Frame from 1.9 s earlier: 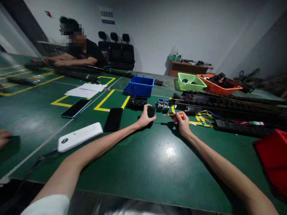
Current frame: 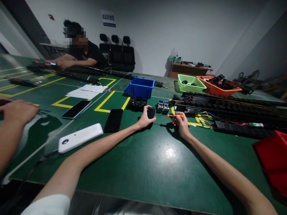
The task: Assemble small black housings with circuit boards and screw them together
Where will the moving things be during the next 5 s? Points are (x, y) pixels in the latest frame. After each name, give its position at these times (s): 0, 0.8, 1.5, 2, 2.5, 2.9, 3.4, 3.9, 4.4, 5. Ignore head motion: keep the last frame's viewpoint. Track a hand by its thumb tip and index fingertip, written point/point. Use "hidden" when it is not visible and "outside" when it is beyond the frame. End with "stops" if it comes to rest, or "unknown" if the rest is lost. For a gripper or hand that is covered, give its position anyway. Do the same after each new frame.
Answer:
left hand: (157, 119)/(152, 108) (157, 119)/(152, 109) (155, 117)/(150, 108) (153, 114)/(149, 107) (154, 114)/(149, 108) (151, 111)/(149, 108) (150, 109)/(150, 108) (151, 109)/(151, 108) (151, 110)/(151, 108) (153, 114)/(150, 107)

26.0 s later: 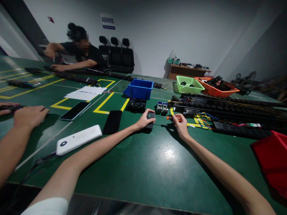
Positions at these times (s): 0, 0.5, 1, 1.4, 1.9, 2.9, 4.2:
left hand: (156, 120)/(154, 113) (157, 120)/(154, 113) (156, 120)/(154, 113) (156, 120)/(154, 113) (156, 119)/(154, 113) (156, 118)/(154, 113) (153, 115)/(152, 112)

